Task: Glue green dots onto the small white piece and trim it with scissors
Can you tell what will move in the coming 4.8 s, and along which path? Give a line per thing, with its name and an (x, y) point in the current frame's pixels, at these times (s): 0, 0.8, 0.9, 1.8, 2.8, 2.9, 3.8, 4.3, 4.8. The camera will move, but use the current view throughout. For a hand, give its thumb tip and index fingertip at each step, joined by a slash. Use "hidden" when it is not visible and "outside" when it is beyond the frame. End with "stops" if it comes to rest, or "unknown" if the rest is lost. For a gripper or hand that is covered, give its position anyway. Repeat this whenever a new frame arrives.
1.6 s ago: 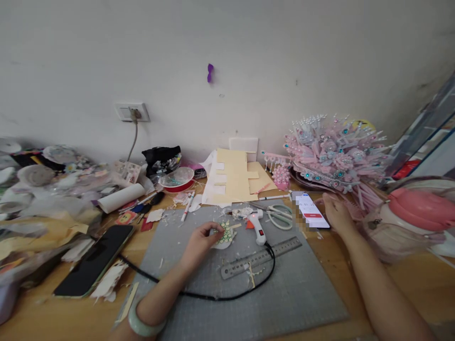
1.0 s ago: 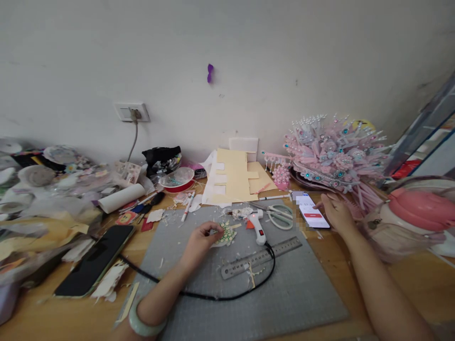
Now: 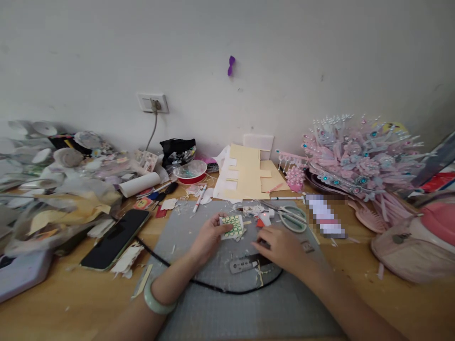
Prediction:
small white piece with green dots: (232, 226) (229, 222) (230, 222) (224, 228) (226, 229) (226, 229) (233, 229) (247, 238) (249, 241)
left hand: (235, 226)/(230, 217) (233, 221)/(226, 212) (233, 221)/(226, 213) (220, 230)/(226, 216) (222, 226)/(224, 212) (225, 224)/(223, 211) (231, 223)/(227, 216) (246, 239)/(239, 223) (247, 237)/(246, 237)
right hand: (254, 242)/(259, 245) (292, 222)/(291, 214) (292, 222)/(292, 215) (329, 205)/(324, 206) (341, 214)/(332, 218) (336, 216)/(327, 219) (280, 218)/(283, 227) (252, 247)/(250, 237) (254, 241)/(257, 252)

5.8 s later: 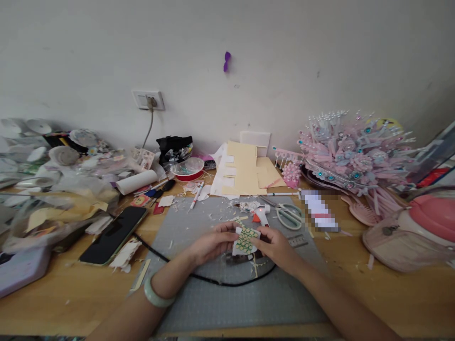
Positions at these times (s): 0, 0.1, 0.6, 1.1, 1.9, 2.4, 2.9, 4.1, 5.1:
small white piece with green dots: (245, 241) (245, 241) (244, 249) (242, 252) (242, 250) (243, 249) (243, 246) (247, 240) (248, 237)
left hand: (240, 238)/(243, 229) (240, 240)/(242, 229) (238, 244)/(240, 236) (238, 255)/(244, 241) (246, 253)/(247, 246) (242, 248)/(241, 240) (241, 244)/(240, 238) (241, 241)/(242, 242) (239, 236)/(240, 239)
right hand: (251, 239)/(256, 246) (251, 239)/(255, 245) (250, 247)/(255, 252) (248, 252)/(253, 255) (248, 250)/(253, 254) (249, 247)/(254, 254) (249, 245)/(255, 252) (261, 244)/(254, 238) (256, 239)/(252, 240)

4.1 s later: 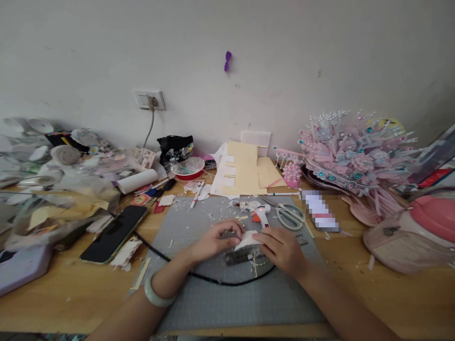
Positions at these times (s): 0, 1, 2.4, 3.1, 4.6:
small white piece with green dots: (247, 240) (247, 236) (256, 227) (246, 236) (242, 236)
left hand: (241, 241)/(242, 242) (239, 235)/(239, 238) (205, 203)/(209, 204) (246, 230)/(249, 229) (246, 241)/(242, 229)
right hand: (261, 243)/(254, 238) (256, 239)/(252, 239) (262, 231)/(263, 236) (251, 234)/(254, 242) (251, 233)/(249, 232)

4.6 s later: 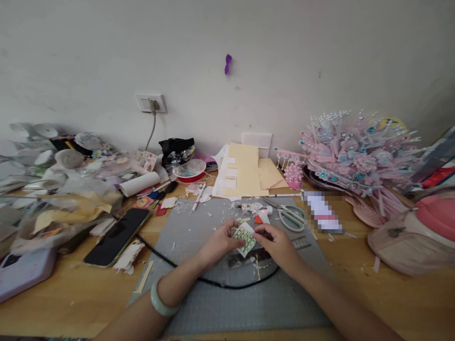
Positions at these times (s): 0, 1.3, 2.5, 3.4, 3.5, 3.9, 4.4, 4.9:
small white piece with green dots: (245, 238) (227, 220) (230, 223) (230, 226) (230, 225) (231, 226) (230, 224) (229, 219)
scissors with pale green handles: (287, 215) (290, 216) (305, 202) (253, 241) stops
left hand: (249, 243)/(245, 231) (233, 217)/(233, 213) (236, 221)/(233, 218) (238, 222)/(234, 220) (238, 221)/(235, 220) (238, 222)/(235, 219) (236, 221)/(235, 218) (233, 217)/(231, 210)
right hand: (254, 235)/(251, 234) (290, 213)/(293, 227) (315, 205)/(291, 201) (260, 254)/(249, 252) (260, 254)/(248, 250) (255, 256)/(246, 248) (254, 259)/(247, 249) (251, 259)/(246, 248)

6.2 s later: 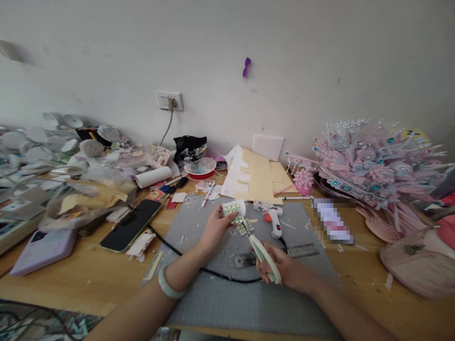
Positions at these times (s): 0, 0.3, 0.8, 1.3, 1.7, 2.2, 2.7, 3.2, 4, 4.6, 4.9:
small white piece with green dots: (235, 212) (235, 212) (233, 214) (236, 216) (242, 221) (253, 237) (254, 239) (254, 241) (249, 224) (250, 226) (254, 230)
scissors with pale green handles: (257, 244) (257, 245) (262, 240) (295, 214) (294, 218) (299, 220) stops
left hand: (240, 212)/(234, 207) (239, 212)/(234, 208) (237, 212)/(234, 209) (240, 215)/(238, 212) (245, 220)/(242, 221) (260, 243)/(252, 237) (258, 247)/(258, 237) (260, 249)/(260, 240) (249, 223)/(252, 224) (252, 227)/(254, 220) (258, 234)/(256, 225)
right hand: (259, 263)/(256, 256) (259, 264)/(257, 257) (270, 250)/(253, 247) (293, 221)/(296, 217) (297, 224)/(300, 218) (261, 244)/(265, 253) (263, 239)/(269, 251) (263, 240)/(265, 249) (254, 261)/(246, 245) (261, 246)/(259, 243) (264, 242)/(263, 233)

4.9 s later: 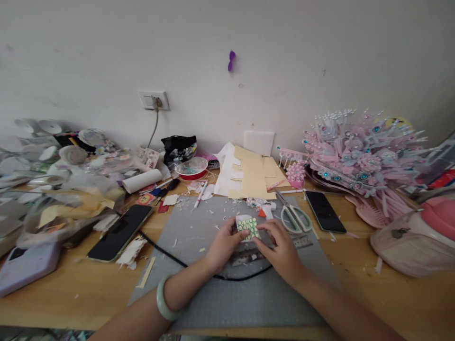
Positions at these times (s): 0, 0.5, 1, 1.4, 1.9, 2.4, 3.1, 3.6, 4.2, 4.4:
left hand: (251, 231)/(249, 222) (253, 236)/(252, 225) (253, 234)/(252, 224) (248, 231)/(246, 220) (250, 234)/(247, 223) (254, 241)/(248, 227) (253, 237)/(253, 228) stops
right hand: (258, 238)/(256, 230) (256, 240)/(254, 239) (259, 241)/(256, 242) (264, 235)/(261, 234) (264, 230)/(258, 225) (254, 235)/(250, 231) (254, 237)/(254, 233) (256, 232)/(254, 233) (258, 229)/(259, 236) (258, 229)/(258, 236)

